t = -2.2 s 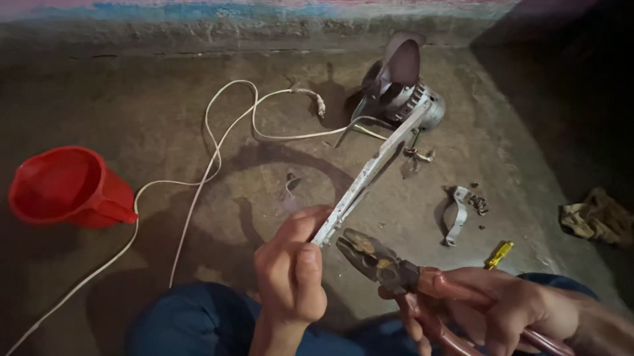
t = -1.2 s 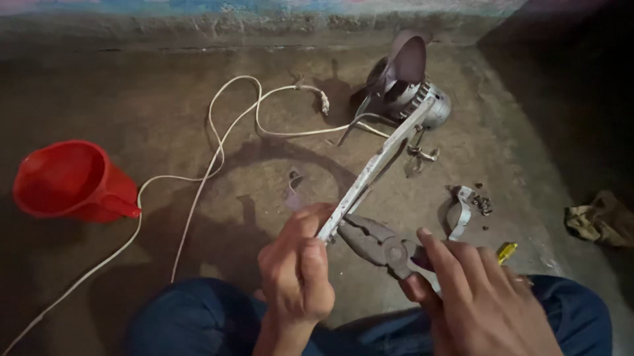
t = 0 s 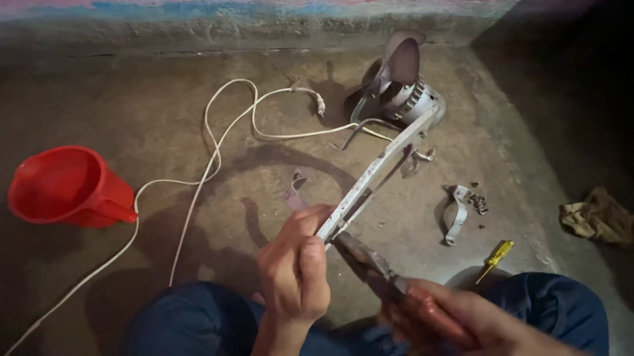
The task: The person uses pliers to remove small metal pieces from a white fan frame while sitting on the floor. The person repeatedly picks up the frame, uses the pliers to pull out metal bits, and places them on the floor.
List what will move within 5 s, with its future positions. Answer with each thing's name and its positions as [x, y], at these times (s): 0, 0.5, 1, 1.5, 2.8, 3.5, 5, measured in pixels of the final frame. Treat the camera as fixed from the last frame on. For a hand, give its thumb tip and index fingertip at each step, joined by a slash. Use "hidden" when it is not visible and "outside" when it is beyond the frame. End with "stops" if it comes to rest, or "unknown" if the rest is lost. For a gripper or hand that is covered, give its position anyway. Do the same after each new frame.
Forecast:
white metal fan frame: [371, 178] [378, 180] [384, 185] [370, 179] [341, 182] stops
red-handled pliers: [394, 285] [402, 283] [404, 279] [403, 280] [399, 256] stops
small metal nut and bolt: [337, 232] [342, 231] [342, 231] hidden [311, 221] [311, 216] [315, 217]
left hand: [314, 237]/[329, 223] [312, 236]/[333, 216] [315, 241]/[329, 234] [306, 237]/[323, 217] [275, 235]/[298, 206] [277, 232]/[299, 207] [280, 232]/[300, 207]
right hand: [442, 352]/[393, 305] [495, 349]/[404, 305] [498, 346]/[398, 313] [417, 302]/[425, 256] [315, 226]/[328, 209] [314, 226]/[317, 221] [314, 231]/[329, 205]

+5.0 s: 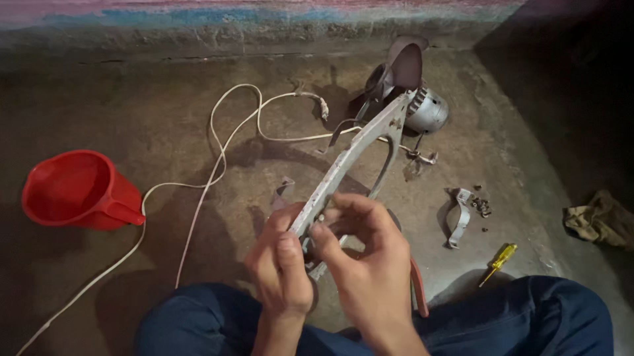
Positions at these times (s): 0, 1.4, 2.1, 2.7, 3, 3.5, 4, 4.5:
white metal fan frame: [349, 183] [338, 202] [287, 226] [291, 242] [293, 248] stops
small metal nut and bolt: [320, 218] [337, 225] [355, 262] [368, 289] [367, 307] [400, 350] [419, 345] [431, 323]
left hand: [286, 232]/[305, 207] [275, 217]/[291, 215] [192, 257]/[200, 248] [241, 317]/[237, 306] [311, 343]/[306, 340] [401, 355]/[396, 345] [430, 348]/[423, 345] [434, 324]/[431, 319]
right hand: [319, 231]/[333, 205] [353, 231]/[343, 231] [346, 273]/[342, 280] [380, 294]/[371, 278] [383, 318]/[375, 304] outside/[424, 344] outside/[440, 347] [465, 335]/[464, 335]

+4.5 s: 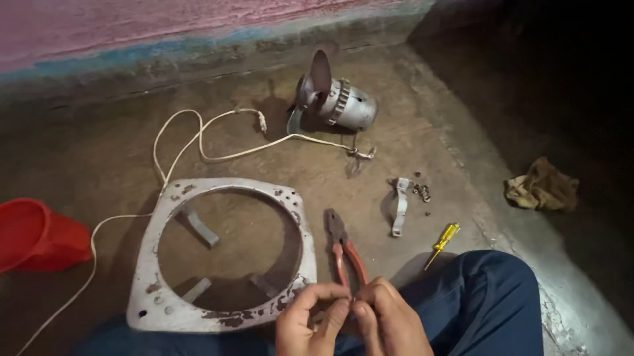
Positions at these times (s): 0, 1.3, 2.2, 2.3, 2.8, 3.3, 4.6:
white metal fan frame: [227, 255] [227, 255] [227, 255] [227, 255] [227, 255] [227, 255] [256, 213]
red-handled pliers: [342, 247] [342, 247] [342, 247] [342, 247] [342, 247] [342, 247] [321, 288]
small metal nut and bolt: [353, 300] [361, 293] [362, 287] [360, 290] [399, 246] [435, 206] [435, 206]
left hand: [344, 300]/[344, 295] [357, 295]/[354, 288] [358, 291]/[355, 284] [357, 292]/[353, 284] [367, 301]/[362, 282] [149, 320]/[111, 307] [203, 280]/[194, 247]
right hand: [358, 305]/[361, 305] [371, 286]/[371, 296] [367, 275]/[357, 301] [372, 274]/[359, 299] [374, 271]/[373, 304] [387, 242]/[398, 231] [336, 308]/[329, 295]

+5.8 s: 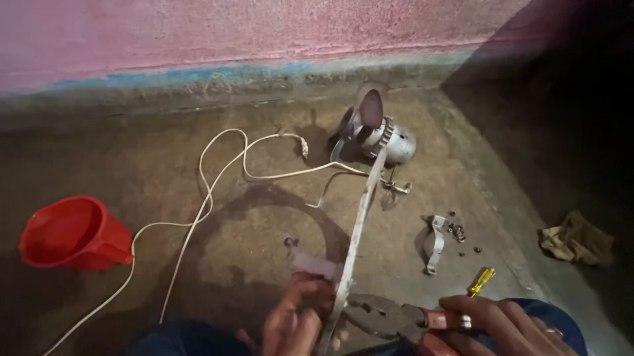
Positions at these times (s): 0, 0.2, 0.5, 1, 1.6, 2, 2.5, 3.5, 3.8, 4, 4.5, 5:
white metal fan frame: [357, 242] [370, 247] [376, 242] [381, 228] [399, 235] [404, 224] [405, 227] [403, 229] [405, 223] [405, 219] [407, 224] [402, 218]
red-handled pliers: [416, 320] [435, 315] [437, 301] [453, 265] [454, 295] [462, 278] [474, 280] [468, 289] [453, 289] [450, 287] [463, 293] [456, 265]
small metal nut and bolt: hidden hidden [368, 267] [380, 244] [387, 247] [396, 232] [402, 236] [399, 241] [394, 235] [411, 226] [400, 234] [393, 227]
left hand: [322, 314]/[326, 287] [354, 305]/[347, 291] [362, 282]/[360, 266] [377, 263]/[371, 254] [383, 262]/[379, 253] [399, 251]/[394, 242] [399, 254]/[397, 242] [390, 254]/[386, 241] [394, 247]/[389, 236] [397, 245]/[394, 234] [397, 245]/[394, 236] [390, 242]/[385, 235]
right hand: [440, 348]/[446, 317] [453, 330]/[462, 303] [459, 327]/[458, 303] [477, 293]/[509, 248] outside/[467, 302] [499, 323]/[494, 268] outside/[488, 322] outside/[476, 331] [491, 305]/[479, 298] [487, 293]/[471, 278] [513, 306]/[462, 319] [491, 313]/[477, 282]

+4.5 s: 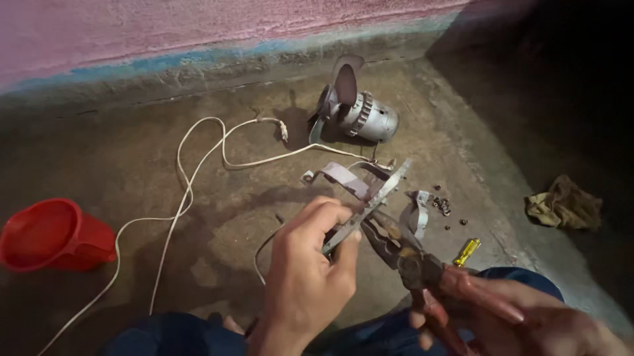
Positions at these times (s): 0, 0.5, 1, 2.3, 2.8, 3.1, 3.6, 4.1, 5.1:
white metal fan frame: [368, 206] [363, 200] [364, 201] [370, 200] [330, 201] [345, 201] [353, 205] [348, 201] [348, 204]
red-handled pliers: [426, 274] [424, 244] [416, 285] [423, 268] [372, 260] [373, 293] stops
small metal nut and bolt: [367, 217] [363, 208] [363, 208] [373, 209] [322, 197] [334, 204] [351, 216] stops
left hand: [353, 230]/[350, 220] [347, 227]/[342, 219] [345, 225]/[342, 216] [354, 224]/[350, 211] [312, 214]/[305, 206] [330, 229]/[327, 222] [336, 236]/[335, 227] stops
right hand: [477, 283]/[430, 297] [460, 289]/[449, 258] [455, 273]/[420, 297] [448, 300]/[441, 253] [365, 272]/[376, 239] [358, 221]/[351, 220] [356, 223]/[353, 220] [350, 228]/[355, 212] [357, 222]/[353, 220]

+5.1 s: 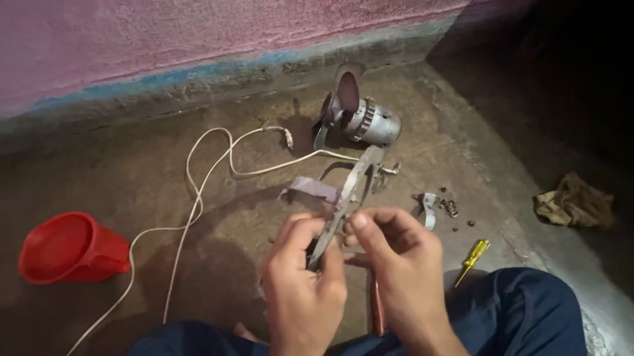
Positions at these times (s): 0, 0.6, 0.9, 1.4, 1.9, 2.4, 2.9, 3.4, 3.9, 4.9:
white metal fan frame: [347, 206] [343, 206] [343, 206] [344, 207] [381, 232] [376, 237] [242, 276] [253, 286] [259, 284] [266, 287]
small metal nut and bolt: [348, 220] [350, 217] [349, 217] [351, 227] [391, 277] hidden hidden hidden [364, 336] outside
left hand: [333, 237]/[333, 226] [335, 236]/[333, 227] [335, 237]/[333, 226] [338, 239]/[334, 229] [363, 261]/[369, 241] [345, 264]/[345, 250] [166, 297]/[176, 282] [152, 296]/[169, 283] [208, 320]/[210, 312] outside
right hand: [358, 223]/[354, 222] [358, 222]/[354, 221] [355, 223]/[358, 213] [364, 232]/[366, 224] [396, 255]/[379, 255] [412, 262]/[389, 249] [353, 340]/[358, 341] [365, 334]/[356, 323] [372, 342]/[364, 326] outside

